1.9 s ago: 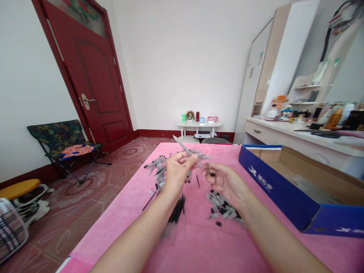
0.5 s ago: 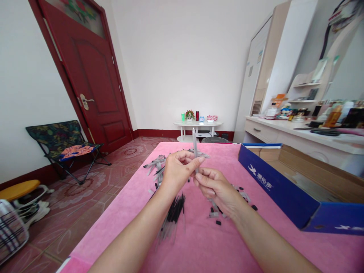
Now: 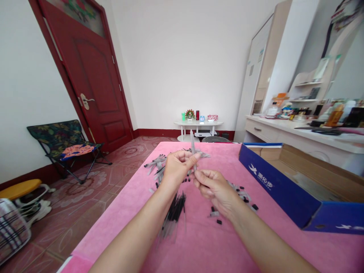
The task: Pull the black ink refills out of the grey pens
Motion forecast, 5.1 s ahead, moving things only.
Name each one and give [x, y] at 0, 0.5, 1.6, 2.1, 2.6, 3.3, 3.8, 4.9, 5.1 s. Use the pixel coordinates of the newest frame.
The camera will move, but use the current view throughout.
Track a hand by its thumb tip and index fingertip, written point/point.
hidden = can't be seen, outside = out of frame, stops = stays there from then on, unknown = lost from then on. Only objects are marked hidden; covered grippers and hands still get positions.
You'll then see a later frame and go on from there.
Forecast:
grey pen: [194, 152] [190, 151] [189, 149] [207, 152] [235, 169] hidden hidden hidden hidden
left hand: [201, 156]/[197, 161] [196, 151]/[193, 158] [194, 151]/[195, 155] [200, 154]/[200, 152] [195, 151]/[196, 152] [194, 150]/[195, 151] [184, 146]/[185, 146] unknown
right hand: [197, 170]/[196, 181] [196, 175]/[195, 181] [197, 169]/[195, 171] [212, 165]/[220, 176] [243, 177]/[249, 182] unknown

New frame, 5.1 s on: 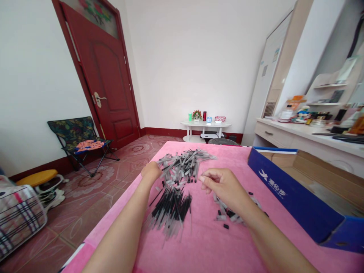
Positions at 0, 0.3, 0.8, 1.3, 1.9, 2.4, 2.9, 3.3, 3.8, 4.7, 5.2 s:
black ink refill: hidden [156, 160] hidden hidden [152, 186] [155, 203] [153, 205] [153, 205] [153, 205] [153, 205] hidden
left hand: [159, 172]/[159, 171] [148, 162]/[148, 162] [183, 178]/[190, 162] [192, 199]/[192, 202] [148, 197]/[143, 201] [149, 204]/[144, 211] [153, 192]/[159, 190] [156, 181]/[156, 177] [163, 187]/[165, 182] [176, 186]/[175, 183] [202, 190]/[201, 183]
right hand: [201, 178]/[203, 185] [200, 180]/[200, 186] [187, 197]/[200, 205] [191, 187]/[196, 199] [190, 186]/[194, 195] [191, 187]/[194, 195] [191, 189]/[193, 196] [189, 190]/[193, 198] [191, 190]/[193, 198] [189, 187]/[189, 193] [202, 175]/[197, 186]

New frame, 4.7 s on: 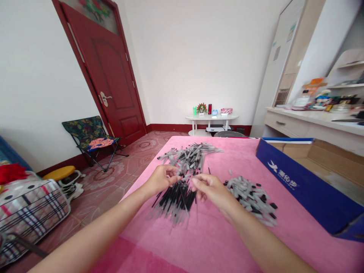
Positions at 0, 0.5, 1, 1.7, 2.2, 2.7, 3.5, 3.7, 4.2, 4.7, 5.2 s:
grey pen: hidden hidden hidden hidden hidden hidden [233, 152] [236, 153] [293, 138] [238, 155] [225, 154]
small black pen cap: hidden [209, 181] hidden hidden [220, 173] [220, 173] hidden hidden hidden hidden hidden
left hand: [180, 178]/[180, 176] [206, 182]/[205, 175] [222, 175]/[220, 174] [228, 175]/[226, 173] [172, 163]/[172, 162] [178, 161]/[179, 161] unknown
right hand: [193, 179]/[193, 185] [206, 167]/[201, 177] [232, 175]/[238, 183] [230, 176]/[228, 176] [235, 171]/[235, 174] [224, 170]/[223, 172] [226, 154]/[223, 164] [229, 152]/[226, 161] [287, 134]/[284, 144] [234, 152]/[231, 154] [224, 152]/[216, 153]

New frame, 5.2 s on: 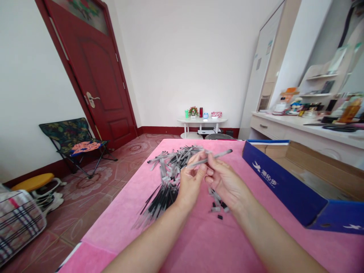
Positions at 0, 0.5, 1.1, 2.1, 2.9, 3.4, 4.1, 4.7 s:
grey pen: [212, 157] [189, 155] [184, 154] [183, 155] [184, 156] [185, 156] [184, 157] [155, 151]
left hand: [208, 165]/[208, 153] [185, 153]/[188, 148] [191, 156]/[192, 155] [192, 156]/[192, 156] [191, 157]/[192, 156] [192, 157]/[193, 157] [190, 156]/[190, 159] [158, 145]/[158, 151]
right hand: [210, 154]/[203, 156] [207, 156]/[201, 162] [203, 163]/[206, 172] [200, 163]/[202, 169] [201, 162]/[203, 170] [200, 167]/[204, 171] [204, 165]/[203, 169] [185, 206]/[187, 213]

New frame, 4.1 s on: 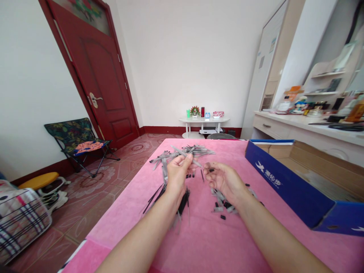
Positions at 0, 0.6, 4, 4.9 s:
grey pen: [187, 156] [157, 151] hidden hidden
left hand: [192, 156]/[193, 158] [161, 144]/[161, 151] [162, 167]/[161, 169] [190, 157]/[193, 155]
right hand: [207, 164]/[206, 168] [187, 205]/[189, 212] [195, 169]/[196, 176] [209, 161]/[207, 166]

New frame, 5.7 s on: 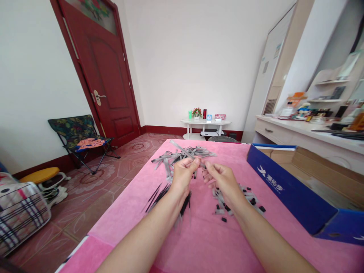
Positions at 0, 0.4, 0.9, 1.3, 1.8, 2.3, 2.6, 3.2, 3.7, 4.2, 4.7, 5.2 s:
grey pen: [187, 152] [187, 153] [187, 154] [187, 154] [188, 155] [192, 157] [207, 162] [207, 164] [179, 145] [202, 159] [202, 169] [201, 173]
black ink refill: hidden hidden hidden hidden hidden hidden hidden hidden [195, 195] [191, 214] stops
left hand: [201, 160]/[202, 160] [201, 160]/[202, 160] [201, 161]/[203, 162] [200, 161]/[201, 162] [200, 161]/[202, 164] [200, 161]/[201, 165] [210, 173]/[210, 177] [208, 176]/[206, 181] [188, 153]/[189, 157] [194, 168]/[196, 170] [200, 173]/[206, 172] [204, 174]/[201, 181]
right hand: [206, 165]/[204, 170] [205, 166]/[205, 172] [206, 165]/[205, 173] [204, 167]/[205, 172] [204, 171]/[209, 176] [234, 185]/[236, 185] [229, 164]/[229, 167] [216, 167]/[212, 175] [191, 201]/[196, 209] [218, 160]/[215, 164] [210, 167]/[212, 178] [209, 172]/[216, 183]

